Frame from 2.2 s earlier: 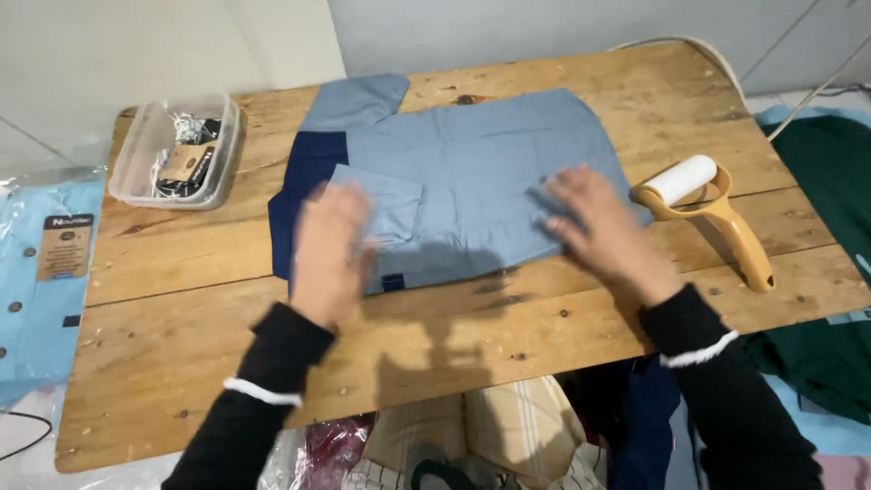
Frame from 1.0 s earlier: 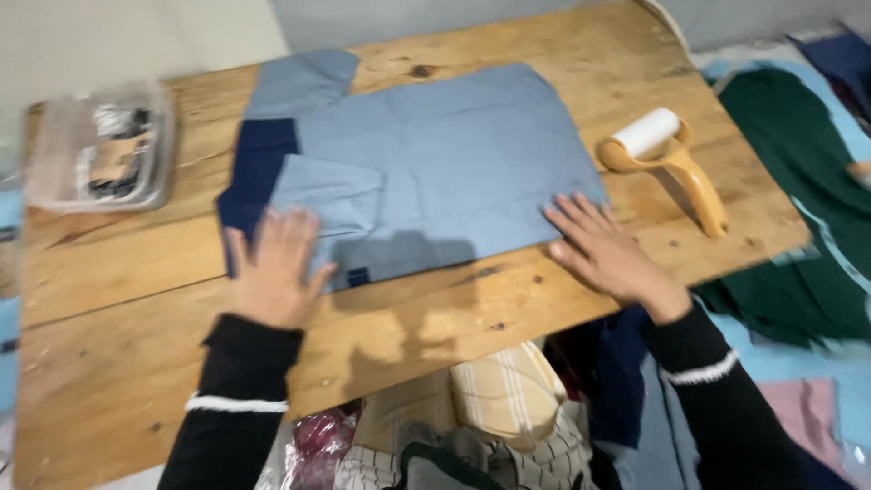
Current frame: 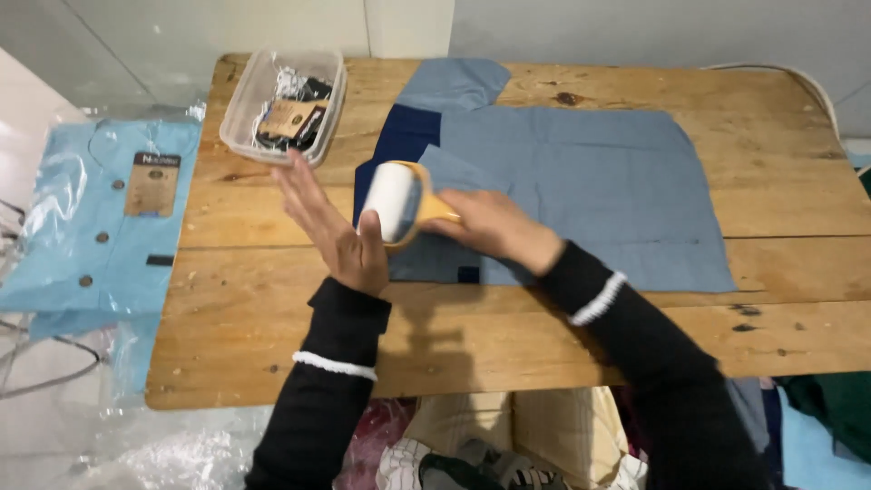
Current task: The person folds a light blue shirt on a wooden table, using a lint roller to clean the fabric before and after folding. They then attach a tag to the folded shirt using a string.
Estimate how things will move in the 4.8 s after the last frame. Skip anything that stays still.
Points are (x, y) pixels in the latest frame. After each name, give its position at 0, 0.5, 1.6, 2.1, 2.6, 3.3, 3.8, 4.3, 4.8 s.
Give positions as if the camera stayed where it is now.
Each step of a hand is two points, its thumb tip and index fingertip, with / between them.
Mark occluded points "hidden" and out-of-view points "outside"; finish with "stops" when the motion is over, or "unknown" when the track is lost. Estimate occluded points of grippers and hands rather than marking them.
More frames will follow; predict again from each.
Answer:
light blue shirt with navy collar: (544, 193) (535, 189) (554, 207) (555, 220) (547, 241) (542, 245) (557, 259) (543, 260) (534, 269)
lint roller with orange handle: (412, 204) (425, 142) (767, 191) (780, 200) (780, 200) (780, 200) (780, 200) (780, 200) (743, 178)
left hand: (374, 215)/(299, 160) (469, 255)/(437, 191) (470, 265)/(453, 211) (479, 276)/(457, 225) (429, 216)/(410, 181) (418, 113)/(410, 114) (398, 275)/(390, 262) (439, 218)/(416, 163) (170, 242)/(111, 193)
right hand: (426, 225)/(437, 211) (437, 160)/(451, 149) (779, 209)/(793, 216) (609, 273)/(607, 229) (636, 251)/(627, 228) (625, 157)/(635, 147) (675, 239)/(669, 198) (673, 230)/(678, 200) (756, 207)/(783, 191)

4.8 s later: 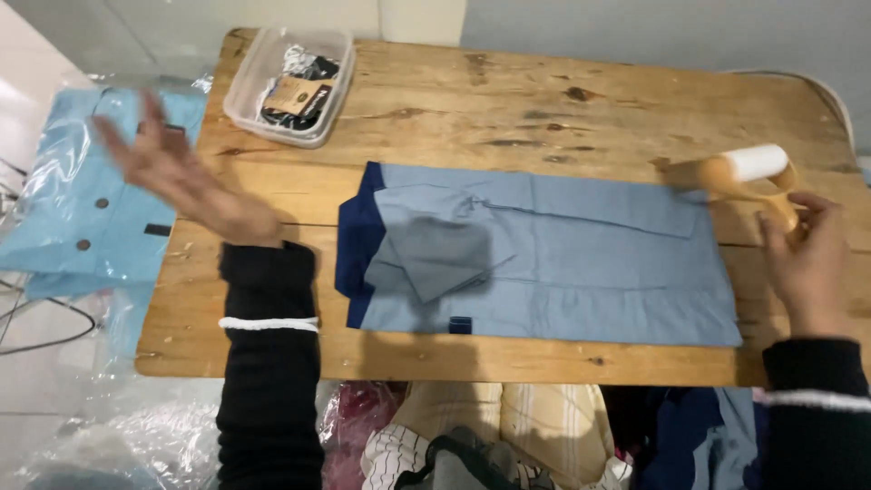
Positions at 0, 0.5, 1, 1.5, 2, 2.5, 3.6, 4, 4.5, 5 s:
light blue shirt with navy collar: (535, 256) (535, 256) (525, 255) (527, 262) (527, 254) (539, 249) (558, 241) (562, 255) (603, 296) (495, 203)
lint roller with orange handle: (755, 184) (416, 195) (632, 236) (627, 183) (704, 276) (819, 263) (827, 249) stops
left hand: (157, 199)/(96, 142) (172, 155)/(115, 114) (462, 268)/(460, 193) (460, 271)/(461, 195) (463, 267)/(468, 192) (464, 256)/(470, 183) (542, 385)/(616, 374) (644, 396)/(652, 385) (579, 361)/(640, 355) (420, 165)/(418, 151)
right hand: (765, 215)/(795, 200) (445, 211)/(439, 179) (664, 263)/(666, 233) (656, 205)/(665, 177) (751, 311)/(761, 279) (850, 294)/(867, 275) (680, 403)/(704, 306) (703, 395)/(705, 340) (830, 299)/(815, 287) (533, 99)/(535, 96)

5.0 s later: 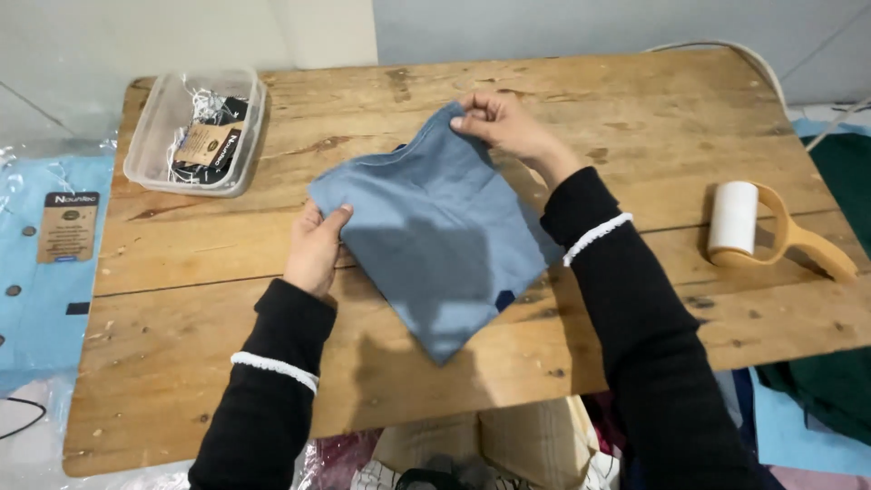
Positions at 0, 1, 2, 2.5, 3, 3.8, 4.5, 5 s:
light blue shirt with navy collar: (435, 231) (460, 235) (452, 260) (438, 252) (446, 233) (436, 242) (494, 156) (471, 225)
lint roller with orange handle: (762, 229) (762, 229) (348, 198) (442, 148) (585, 310) (719, 240) stops
left hand: (350, 206)/(346, 191) (489, 344)/(486, 263) (354, 257)/(264, 198) (414, 268)/(355, 192) (457, 301)/(452, 235) (478, 190)/(493, 164) (457, 119)/(467, 111) (341, 246)/(354, 232)
right hand: (453, 123)/(454, 120) (617, 229)/(626, 178) (384, 223)/(377, 191) (471, 177)/(479, 148) (616, 345)/(617, 309) (724, 276)/(754, 227) (597, 173)/(618, 173) (578, 342)/(578, 323)

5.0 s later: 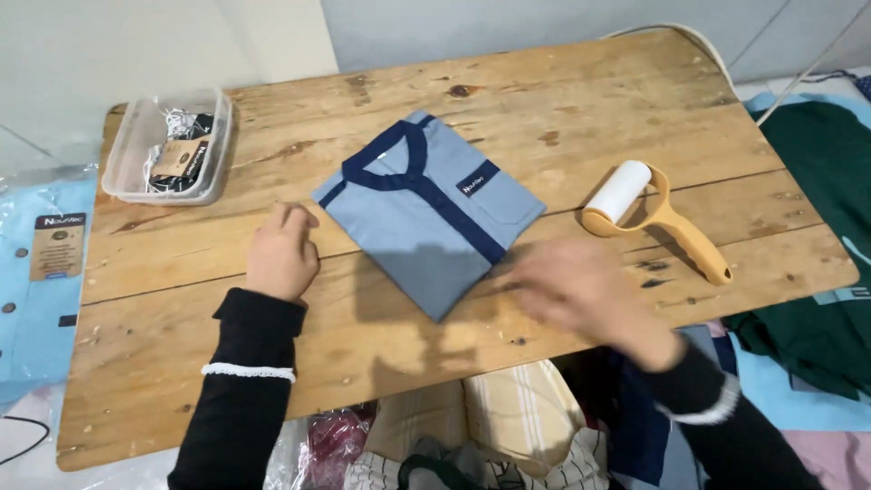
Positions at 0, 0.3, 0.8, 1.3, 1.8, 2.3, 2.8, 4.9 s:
light blue shirt with navy collar: (430, 208) (430, 208) (430, 208) (412, 216) (415, 209) (432, 202) (413, 254) (423, 243)
lint roller with orange handle: (642, 210) (634, 206) (355, 195) (406, 159) (540, 201) (609, 208) (647, 214) (647, 214)
left hand: (304, 239)/(316, 224) (308, 234)/(315, 200) (301, 231)/(234, 186) (391, 266)/(359, 197) (397, 270)/(375, 208) (452, 308)/(449, 289) (429, 330)/(416, 263) (359, 270)/(370, 236)
right hand: (517, 302)/(519, 286) (646, 235)/(670, 212) (367, 210)/(379, 193) (406, 168)/(420, 155) (549, 215)/(558, 196) (626, 242)/(636, 227) (458, 285)/(448, 225) (164, 129)/(158, 127)

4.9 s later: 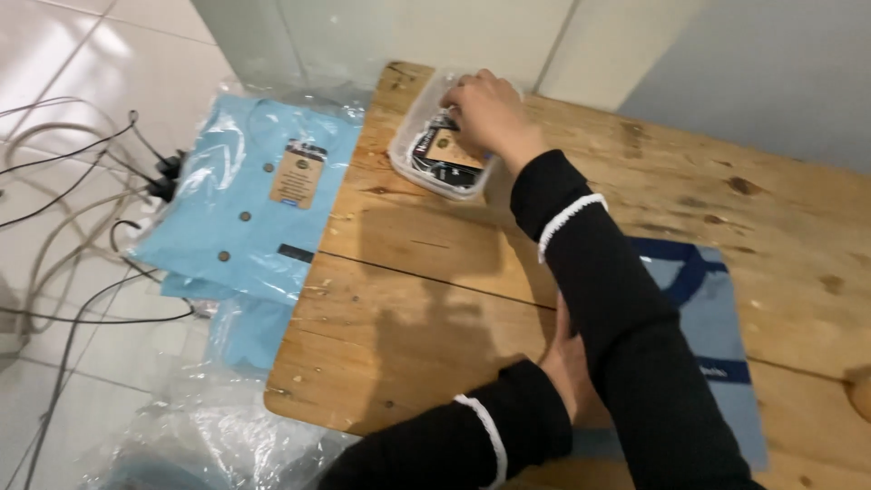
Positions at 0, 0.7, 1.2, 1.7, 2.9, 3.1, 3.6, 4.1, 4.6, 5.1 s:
light blue shirt with navy collar: (687, 347) (687, 347) (687, 347) (687, 347) (687, 347) (687, 347) (687, 347) (687, 347) (685, 369) (682, 371)
brown and black cardboard tag: hidden hidden hidden hidden (668, 338) (703, 359) (703, 359) (703, 359) (718, 373) (704, 374)
white tag string: hidden hidden hidden (473, 91) (761, 333) (746, 318) (726, 318) (695, 326) (676, 336) (675, 330)
white tag string: hidden hidden hidden hidden (684, 335) (658, 284) (480, 179) (484, 195) stops
left hand: (571, 327)/(596, 298) (637, 401)/(641, 326) (624, 378)/(623, 316) (635, 395)/(646, 326) (675, 329)/(683, 317) (651, 268)/(668, 260) (504, 146)/(489, 107) (649, 299)/(642, 282) (664, 301)/(668, 296) (663, 305)/(668, 289)
right hand: (455, 111)/(445, 105) (461, 126)/(452, 124) (456, 112)/(451, 112) (484, 75)/(484, 79) (788, 320)/(780, 311) (781, 309)/(771, 302) (752, 313)/(753, 315) (708, 339)/(711, 327) (688, 352)/(694, 341) (686, 343)/(693, 336)

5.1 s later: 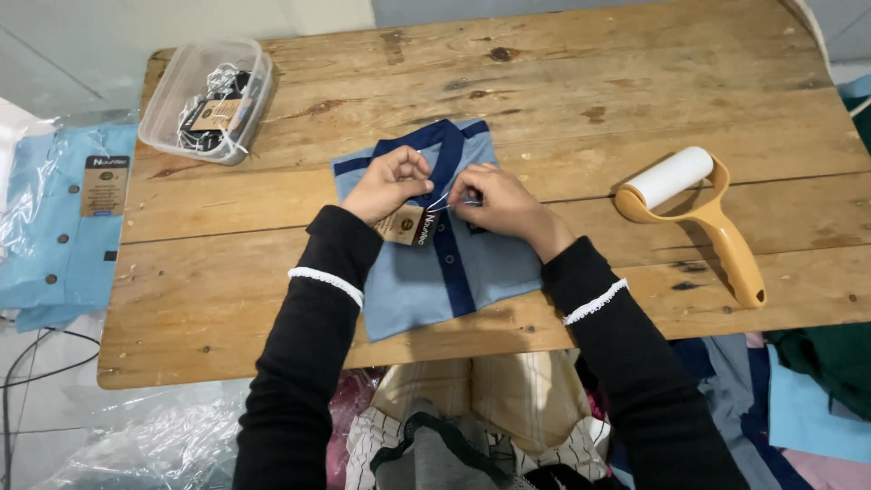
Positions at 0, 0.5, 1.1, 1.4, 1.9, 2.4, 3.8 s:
brown and black cardboard tag: (403, 225) (393, 228) (397, 232) (396, 235) (388, 232) (380, 229) (401, 219)
white tag string: (438, 203) (438, 197) (447, 194) (460, 197) (467, 194) (453, 191) (436, 188)
left hand: (431, 186)/(429, 169) (430, 194)/(432, 170) (443, 196)/(438, 167) (443, 197)/(440, 167) (452, 199)/(444, 173) (435, 195)/(434, 169) (425, 193)/(425, 168)
right hand: (452, 211)/(455, 203) (452, 198)/(451, 191) (452, 193)/(450, 184) (422, 167)/(420, 149) (217, 203)/(230, 205) (215, 189)/(222, 199) (448, 196)/(445, 192)

